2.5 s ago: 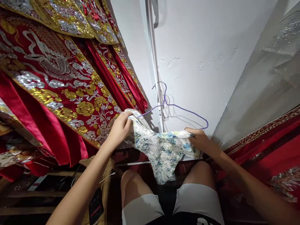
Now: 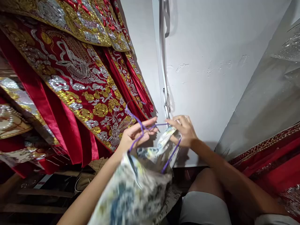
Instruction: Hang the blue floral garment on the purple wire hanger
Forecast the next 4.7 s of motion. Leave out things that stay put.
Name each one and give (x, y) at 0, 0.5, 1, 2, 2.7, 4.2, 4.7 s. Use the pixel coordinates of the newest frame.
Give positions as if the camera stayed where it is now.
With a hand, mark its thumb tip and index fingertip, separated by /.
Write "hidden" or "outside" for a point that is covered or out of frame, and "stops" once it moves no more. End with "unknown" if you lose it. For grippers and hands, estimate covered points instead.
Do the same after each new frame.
blue floral garment: (138, 187) (170, 144) (162, 145) (169, 138) (164, 137) (183, 159) (178, 174)
purple wire hanger: (148, 134) (167, 112) (163, 111) stops
left hand: (148, 135)/(152, 126) (149, 152)/(149, 151) (149, 158)/(148, 157) (168, 165)/(164, 161) (175, 163)/(174, 167) (175, 162)/(176, 167) (172, 164)/(175, 165)
right hand: (170, 133)/(164, 120) (187, 121)/(186, 107) (183, 138)/(184, 139) (170, 160)/(172, 169) (163, 112)/(163, 118) (177, 158)/(176, 162) (182, 151)/(179, 166)

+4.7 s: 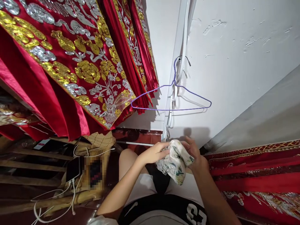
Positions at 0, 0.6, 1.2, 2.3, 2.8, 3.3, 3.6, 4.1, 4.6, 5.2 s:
blue floral garment: (176, 161) (167, 136) (167, 140) (174, 134) (184, 134) (184, 132) (180, 130) (158, 181) (170, 128) (170, 131)
purple wire hanger: (172, 95) (172, 95) (180, 98) (176, 93) (172, 89) (176, 89) (143, 96) (174, 132) (196, 88) (186, 92)
left hand: (172, 151)/(173, 151) (138, 135)/(135, 132) (145, 102)/(144, 106) (144, 101)/(151, 96) (148, 96)/(150, 101) (150, 99)/(151, 102) (150, 95)/(147, 103) (186, 122)/(187, 136) unknown
right hand: (185, 140)/(178, 153) (186, 119)/(180, 119) (186, 124)/(183, 127) (207, 114)/(220, 94) unknown

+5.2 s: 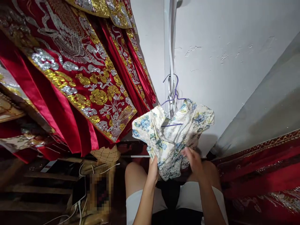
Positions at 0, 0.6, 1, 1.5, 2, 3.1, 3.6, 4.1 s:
blue floral garment: (171, 137) (169, 138) (175, 129) (174, 130) (175, 129) (178, 142) (172, 152) (182, 167)
left hand: (158, 152)/(156, 148) (153, 151)/(150, 149) (175, 154)/(175, 154) (178, 158)/(179, 162) (174, 143)/(174, 138) unknown
right hand: (187, 145)/(184, 152) (179, 148)/(179, 160) (174, 152)/(172, 160) (179, 126)/(180, 136) (183, 117)/(179, 125) (174, 163)/(175, 173) (186, 141)/(180, 155) (181, 160)/(179, 163)

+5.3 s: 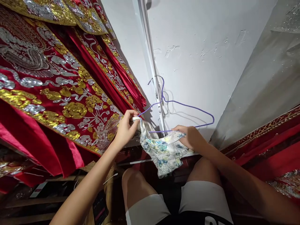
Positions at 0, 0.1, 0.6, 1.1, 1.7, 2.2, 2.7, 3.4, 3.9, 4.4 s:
blue floral garment: (165, 151) (167, 151) (180, 141) (174, 140) (177, 163) (150, 186) (146, 139) (151, 146) (154, 141) (165, 131)
purple wire hanger: (168, 111) (168, 110) (161, 104) (161, 102) (150, 126) (136, 156) (148, 95) (151, 106) stops
left hand: (138, 121)/(139, 118) (138, 119)/(140, 115) (134, 112)/(135, 113) (134, 116)/(133, 123) (157, 121)/(157, 119) (109, 119)/(124, 149) (102, 137)/(129, 126) (139, 160)/(144, 158) (136, 158)/(132, 156) (170, 160)/(170, 156)

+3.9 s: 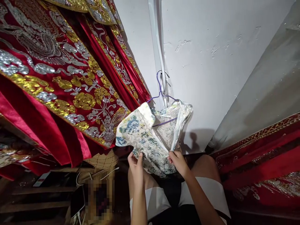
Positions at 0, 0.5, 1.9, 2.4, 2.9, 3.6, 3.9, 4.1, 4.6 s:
blue floral garment: (157, 137) (169, 128) (169, 131) (168, 132) (177, 129) (182, 152) (175, 155) (170, 162) (169, 148)
left hand: (140, 153)/(135, 151) (173, 157)/(174, 153) (175, 158)/(176, 162) (167, 113)/(167, 115) (134, 132)/(136, 129) (177, 153)/(178, 156) (173, 155)/(178, 152) (158, 148)/(164, 140) (146, 154)/(145, 157)
right hand: (167, 153)/(169, 161) (170, 150)/(175, 162) (166, 112)/(163, 120) (169, 114)/(169, 122) (172, 150)/(174, 160) (180, 145)/(181, 154) (178, 139)/(172, 150) (165, 156)/(164, 153) (182, 125)/(177, 123)

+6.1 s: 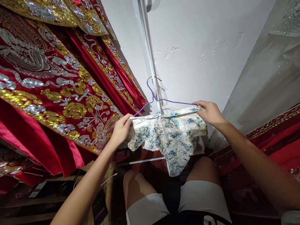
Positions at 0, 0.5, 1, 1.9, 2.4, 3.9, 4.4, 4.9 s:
blue floral garment: (172, 137) (175, 139) (176, 132) (149, 182) (154, 183) (157, 139) (165, 131) (166, 132)
purple wire hanger: (158, 104) (153, 102) (148, 98) (147, 140) (159, 146) (160, 106) stops
left hand: (132, 119)/(134, 121) (135, 107)/(136, 103) (141, 106)/(140, 110) (157, 133)/(171, 121) (169, 139)/(174, 127) (143, 150)/(138, 149) (167, 156)/(164, 154) (168, 158)/(167, 155)

